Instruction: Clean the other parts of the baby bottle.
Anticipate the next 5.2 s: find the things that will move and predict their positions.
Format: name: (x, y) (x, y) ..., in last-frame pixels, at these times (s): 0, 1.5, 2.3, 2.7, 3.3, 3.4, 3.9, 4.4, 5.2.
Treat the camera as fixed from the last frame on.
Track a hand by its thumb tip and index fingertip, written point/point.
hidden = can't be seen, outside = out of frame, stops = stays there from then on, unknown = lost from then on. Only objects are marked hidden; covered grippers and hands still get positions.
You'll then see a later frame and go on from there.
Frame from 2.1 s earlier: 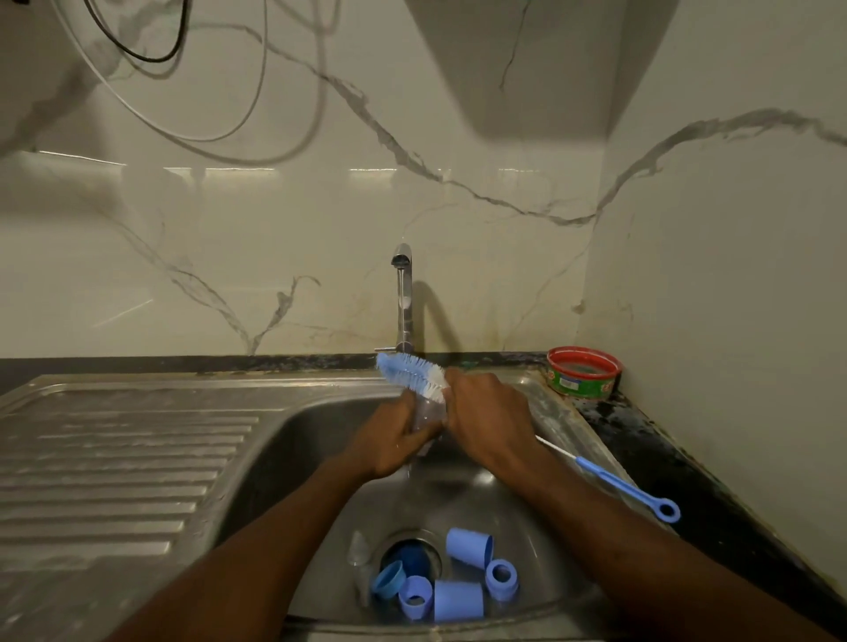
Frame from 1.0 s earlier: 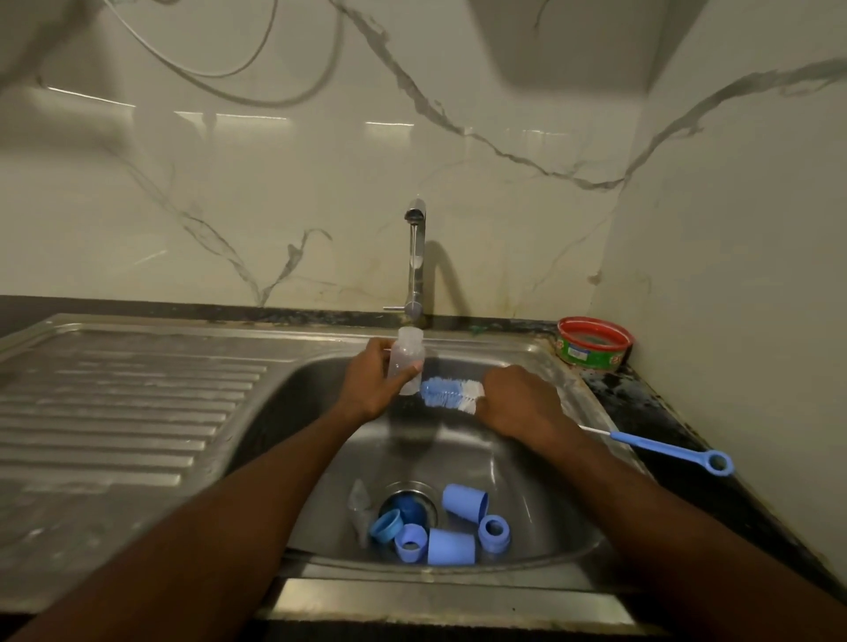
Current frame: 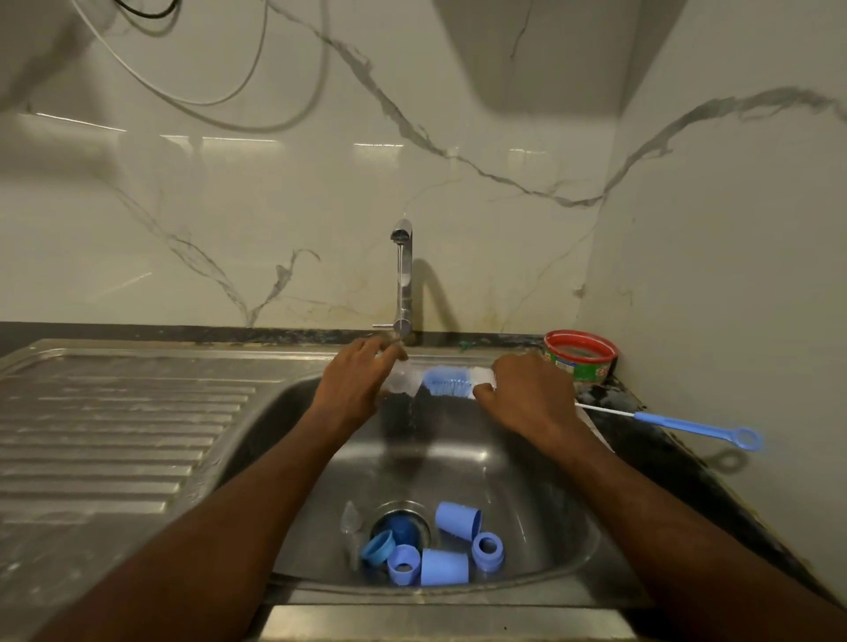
blue and white bottle brush: (582, 405) (536, 408) (532, 403) (528, 406) (530, 394) (535, 397) (536, 398) (514, 384) (499, 380)
small clear baby bottle: (392, 379) (384, 381) (381, 378) (399, 390) (378, 372) (405, 390) (386, 372) (380, 382) (367, 376)
left hand: (387, 401)/(398, 356) (392, 397)/(383, 351) (388, 396)/(377, 353) (404, 407)/(398, 360) (387, 387)/(383, 347) (405, 403)/(409, 361) (396, 391)/(384, 348) (384, 395)/(373, 355) (375, 394)/(371, 345)
right hand: (477, 378)/(495, 375) (440, 386)/(441, 362) (443, 384)/(445, 368) (435, 392)/(435, 375) (442, 380)/(444, 366) (439, 391)/(439, 375) (451, 380)/(456, 361) (469, 393)/(459, 361) (470, 388)/(475, 373)

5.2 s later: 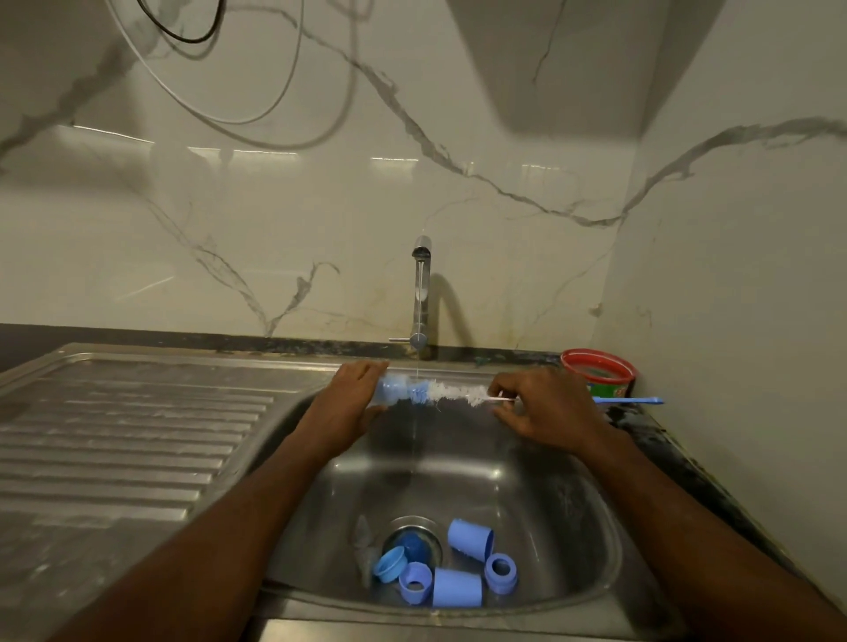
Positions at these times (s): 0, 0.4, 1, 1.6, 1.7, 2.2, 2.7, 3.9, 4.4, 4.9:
blue and white bottle brush: (516, 398) (523, 395) (525, 407) (531, 412) (533, 411) (541, 412) (541, 410) (543, 410) (549, 417) (552, 434)
small clear baby bottle: (384, 389) (388, 389) (400, 400) (410, 417) (406, 403) (409, 411) (412, 420) (410, 417) (417, 414) (392, 410)
left hand: (392, 407)/(388, 358) (394, 407)/(390, 365) (402, 412)/(403, 370) (417, 433)/(424, 391) (417, 425)/(419, 380) (407, 434)/(413, 385) (417, 446)/(416, 393) (413, 438)/(417, 394) (422, 437)/(427, 390) (401, 419)/(407, 386)
right hand: (487, 405)/(491, 391) (481, 391)/(480, 384) (480, 406)/(487, 399) (470, 414)/(477, 404) (475, 409)/(482, 412) (473, 394)/(481, 388) (467, 398)/(476, 388) (468, 402)/(480, 391) (468, 403)/(484, 398) (469, 419)/(494, 427)

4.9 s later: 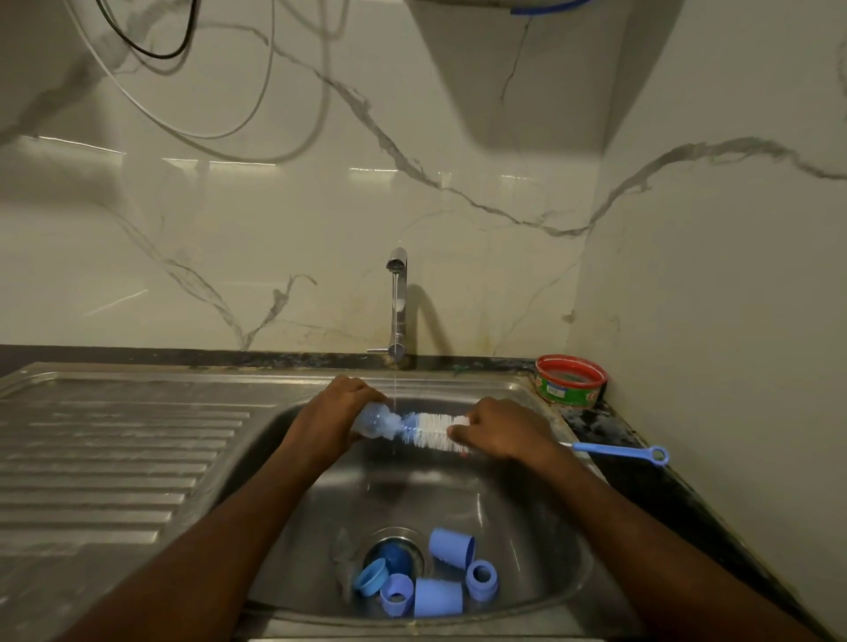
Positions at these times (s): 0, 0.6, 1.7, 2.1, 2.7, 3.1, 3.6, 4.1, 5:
blue and white bottle brush: (527, 439) (542, 430) (522, 447) (512, 455) stops
small clear baby bottle: (371, 421) (354, 453) (397, 410) (390, 404) (391, 388) (389, 420) (393, 418) (390, 419) (393, 410)
left hand: (380, 430)/(385, 396) (343, 444)/(359, 417) (409, 421)/(389, 393) (404, 411)/(381, 391) (404, 406)/(384, 381) (399, 421)/(383, 402) (402, 423)/(387, 406) (398, 424)/(383, 404) (405, 420)/(375, 382)
right hand: (447, 427)/(471, 434) (473, 434)/(483, 423) (457, 452)/(466, 440) (441, 462)/(457, 446) (444, 465)/(460, 457) stops

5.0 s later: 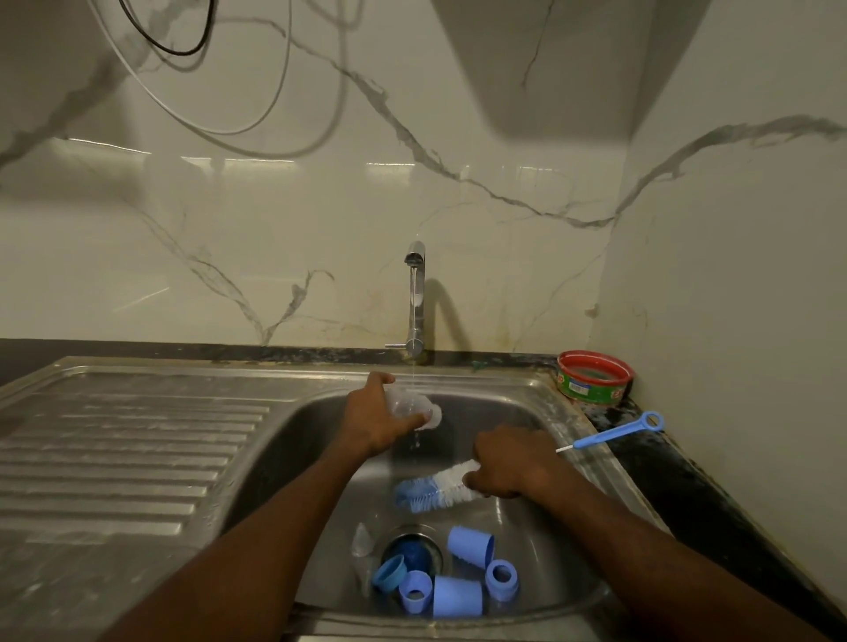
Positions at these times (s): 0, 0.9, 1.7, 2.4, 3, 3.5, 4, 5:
small clear baby bottle: (412, 406) (410, 393) (411, 417) (411, 419) (409, 405) (411, 399) (409, 411) (396, 419)
left hand: (423, 416)/(393, 378) (428, 395)/(396, 364) (418, 427)/(400, 396) (421, 418)/(398, 398) (417, 417)/(392, 394) (417, 412)/(392, 392) (416, 419)/(393, 399) (408, 424)/(382, 391)
right hand: (463, 470)/(476, 453) (461, 472)/(476, 463) (461, 475)/(475, 470) (459, 478)/(478, 473) (461, 480)/(480, 476) (462, 479)/(481, 475) (462, 479)/(483, 478) (474, 473)/(487, 465)

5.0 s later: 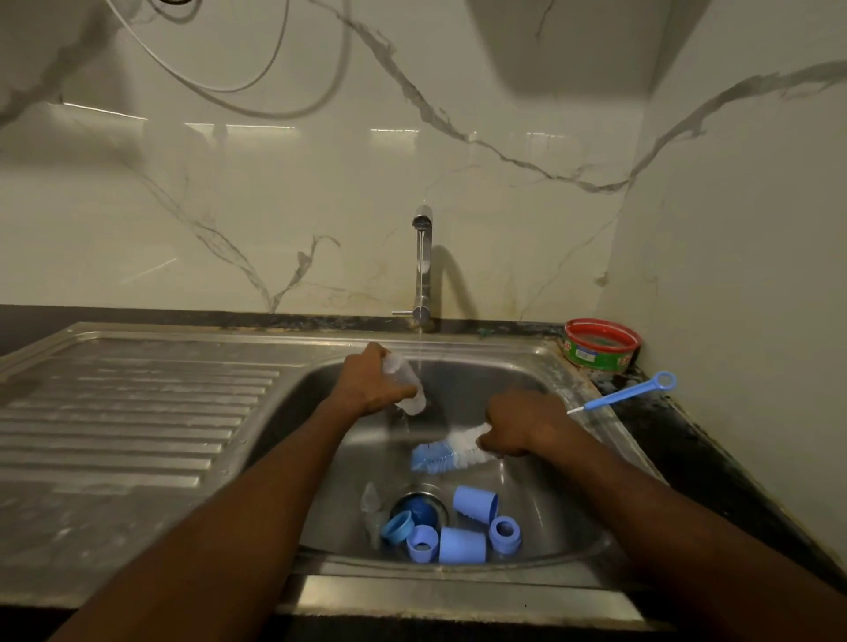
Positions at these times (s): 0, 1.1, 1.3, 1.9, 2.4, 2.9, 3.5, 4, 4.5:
blue and white bottle brush: (545, 420) (551, 410) (551, 417) (527, 384) (247, 327) (215, 335) (250, 339) (401, 359) (523, 424)
small clear baby bottle: (404, 384) (379, 413) (380, 420) (321, 395) (25, 319) (13, 344) (3, 359) outside outside
clear silicone bottle nipple: (371, 499) (371, 499) (371, 499) (371, 499) (371, 499) (371, 499) (371, 499) (371, 499) (386, 451)
left hand: (415, 389)/(389, 356) (394, 408)/(372, 376) (393, 420)/(373, 384) (330, 393)/(302, 356) (29, 310)/outside (15, 340)/outside (34, 322)/outside (272, 341)/(253, 307) (380, 456)/(379, 428)
right hand: (480, 435)/(492, 428) (474, 412)/(489, 396) (475, 423)/(489, 408) (427, 374)/(443, 369) (149, 304)/(177, 302) (139, 330)/(152, 324) (175, 333)/(189, 327) (332, 337)/(349, 335) (457, 409)/(471, 399)

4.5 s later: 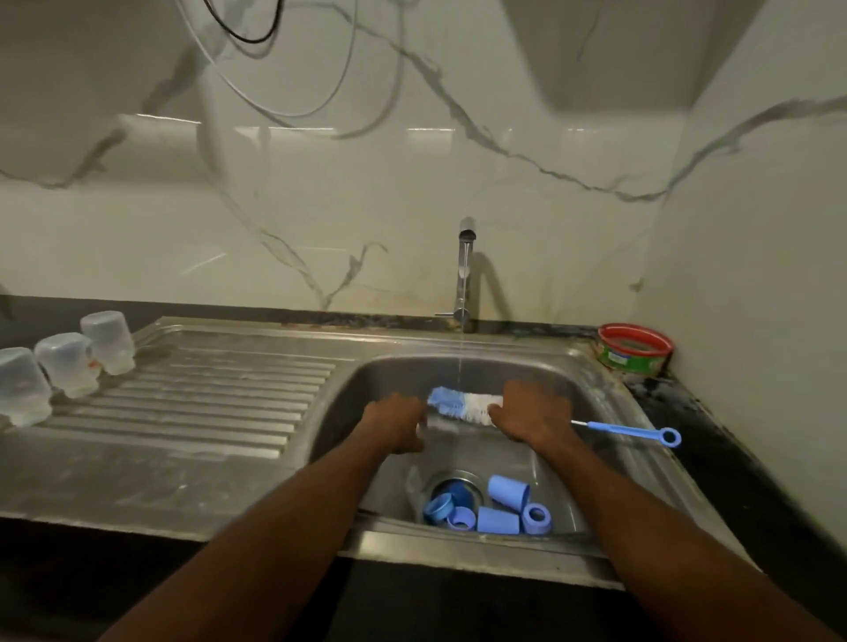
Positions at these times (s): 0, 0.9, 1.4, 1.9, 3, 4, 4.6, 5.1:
blue and white bottle brush: (556, 420) (563, 422) (564, 419) (574, 411) (562, 383) (549, 396) (549, 403) (559, 383)
clear silicone bottle nipple: (428, 439) (454, 367) (456, 363) (444, 359) (452, 349) (434, 342) (440, 347) (433, 343)
left hand: (424, 443)/(422, 418) (455, 358)/(448, 363) (467, 364)/(465, 352) (447, 360)/(446, 357) (471, 352)/(447, 334) (440, 333)/(440, 332) (448, 339)/(449, 337) (444, 342)/(419, 336)
right hand: (495, 403)/(507, 396) (515, 424)/(518, 417) (516, 417)/(519, 410) (519, 409)/(524, 398) (511, 349)/(516, 348) (497, 356)/(505, 353) (497, 361)/(505, 359) (504, 346)/(514, 342)

